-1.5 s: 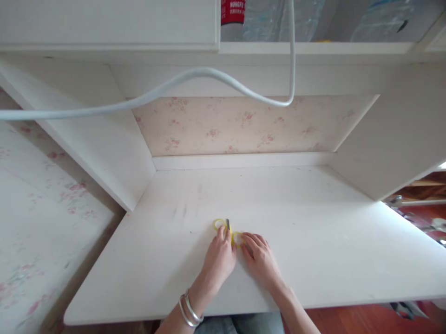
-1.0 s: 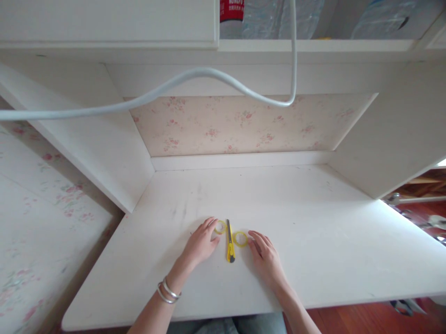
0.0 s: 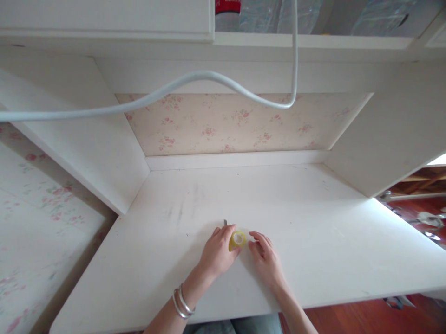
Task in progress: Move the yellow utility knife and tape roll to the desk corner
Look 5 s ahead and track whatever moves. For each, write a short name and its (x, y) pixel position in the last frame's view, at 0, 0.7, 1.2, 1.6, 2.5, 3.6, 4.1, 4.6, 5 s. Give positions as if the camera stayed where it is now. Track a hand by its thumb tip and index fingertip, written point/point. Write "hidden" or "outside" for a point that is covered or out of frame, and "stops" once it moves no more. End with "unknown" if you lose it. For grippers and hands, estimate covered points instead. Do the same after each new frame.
small yellow tape roll: (238, 238) (242, 234) (238, 238) (238, 238) (238, 238) (238, 238) (248, 234) (290, 223) (288, 223)
yellow tape roll: (240, 240) (240, 240) (237, 240) (238, 241) (237, 239) (238, 239) (248, 237) (290, 225) (288, 225)
left hand: (238, 249)/(238, 227) (215, 232)/(218, 233) (217, 236)/(220, 236) (217, 237)/(220, 237) (217, 237)/(221, 237) (218, 238)/(221, 238) (218, 237)/(221, 237) (217, 238)/(221, 237) (233, 241)/(222, 248)
right hand: (253, 243)/(249, 235) (243, 242)/(245, 229) (238, 247)/(240, 231) (240, 246)/(241, 231) (239, 248)/(241, 230) (238, 246)/(242, 229) (248, 241)/(252, 224) (287, 226)/(294, 214) (298, 234)/(310, 224)

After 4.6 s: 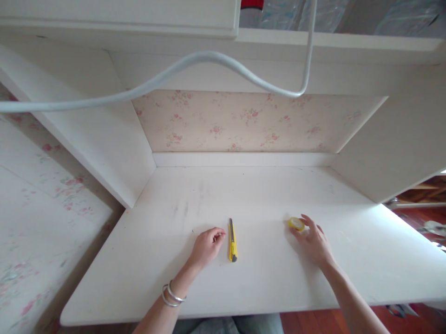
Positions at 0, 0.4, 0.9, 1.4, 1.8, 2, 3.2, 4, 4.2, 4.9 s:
yellow utility knife: (232, 241) (233, 239) (275, 227) (282, 228) stops
left hand: (223, 235)/(227, 235) (239, 239)/(227, 246) (278, 231)/(269, 232) (279, 227)/(269, 234) (225, 224)/(221, 238) (225, 224)/(224, 239) (229, 230)/(230, 243) stops
right hand: (293, 227)/(300, 216) (305, 235)/(317, 226) (312, 239)/(317, 235) (318, 240)/(319, 238) (247, 228)/(243, 228) (234, 223)/(231, 231) (231, 231)/(229, 241) stops

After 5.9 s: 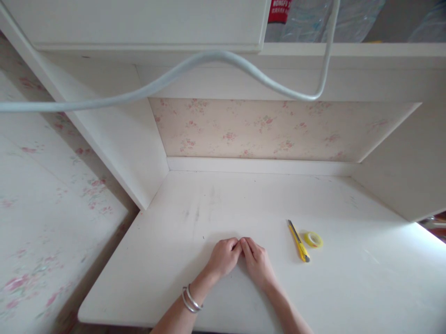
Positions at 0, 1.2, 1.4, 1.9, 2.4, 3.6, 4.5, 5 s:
yellow utility knife: (299, 242) (299, 242) (299, 242) (299, 242) (299, 242) (299, 242) (281, 238) (242, 227)
small yellow tape roll: (314, 239) (314, 239) (314, 239) (314, 239) (314, 239) (314, 239) (292, 238) (254, 239)
yellow tape roll: (314, 241) (314, 241) (314, 241) (314, 241) (314, 241) (314, 241) (291, 240) (253, 241)
left hand: (241, 240)/(242, 254) (241, 240)/(241, 254) (241, 241)/(241, 254) (241, 241)/(241, 254) (241, 241)/(241, 254) (241, 241)/(243, 253) (242, 242)/(241, 253) (236, 238)/(245, 231)
right hand: (243, 242)/(240, 250) (243, 242)/(240, 250) (243, 242)/(240, 250) (243, 242)/(240, 250) (243, 242)/(240, 251) (242, 241)/(236, 245) (291, 242)/(291, 230) (252, 245)/(255, 230)

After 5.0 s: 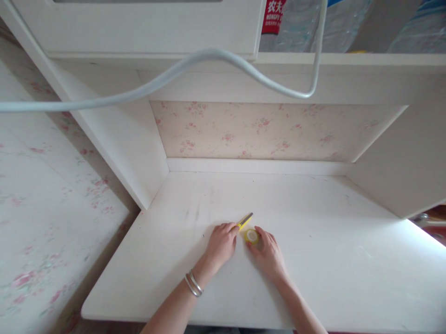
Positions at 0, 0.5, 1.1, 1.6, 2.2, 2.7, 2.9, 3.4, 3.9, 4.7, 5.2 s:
yellow utility knife: (241, 225) (211, 214) (181, 203) (182, 200) (182, 200) (182, 200) (182, 200) (182, 200) (183, 195) (183, 189) (182, 189)
small yellow tape roll: (252, 236) (255, 235) (253, 236) (225, 247) (190, 214) (185, 207) (183, 201) (180, 192) (180, 189) (180, 185) (182, 184)
yellow tape roll: (252, 238) (254, 237) (252, 237) (229, 245) (190, 217) (183, 210) (183, 209) (183, 209) (183, 209) (183, 199) (183, 199)
left hand: (235, 235)/(244, 229) (207, 221)/(212, 216) (179, 209)/(181, 201) (229, 257)/(229, 237) (193, 219)/(194, 209) (185, 211)/(185, 205) (185, 207)/(184, 198) (185, 194)/(182, 191) unknown
right hand: (251, 242)/(254, 228) (253, 241)/(259, 229) (252, 242)/(255, 230) (229, 249)/(225, 239) (252, 250)/(250, 245) (247, 253)/(243, 250) stops

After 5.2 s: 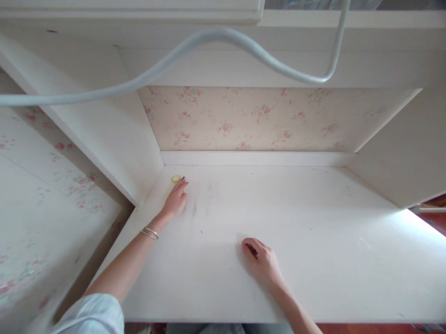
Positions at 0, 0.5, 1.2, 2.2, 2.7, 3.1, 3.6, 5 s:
left hand: (185, 195)/(189, 184) (252, 242)/(258, 236) (252, 243)/(259, 240) stops
right hand: (246, 247)/(242, 248) (241, 257)/(234, 246) stops

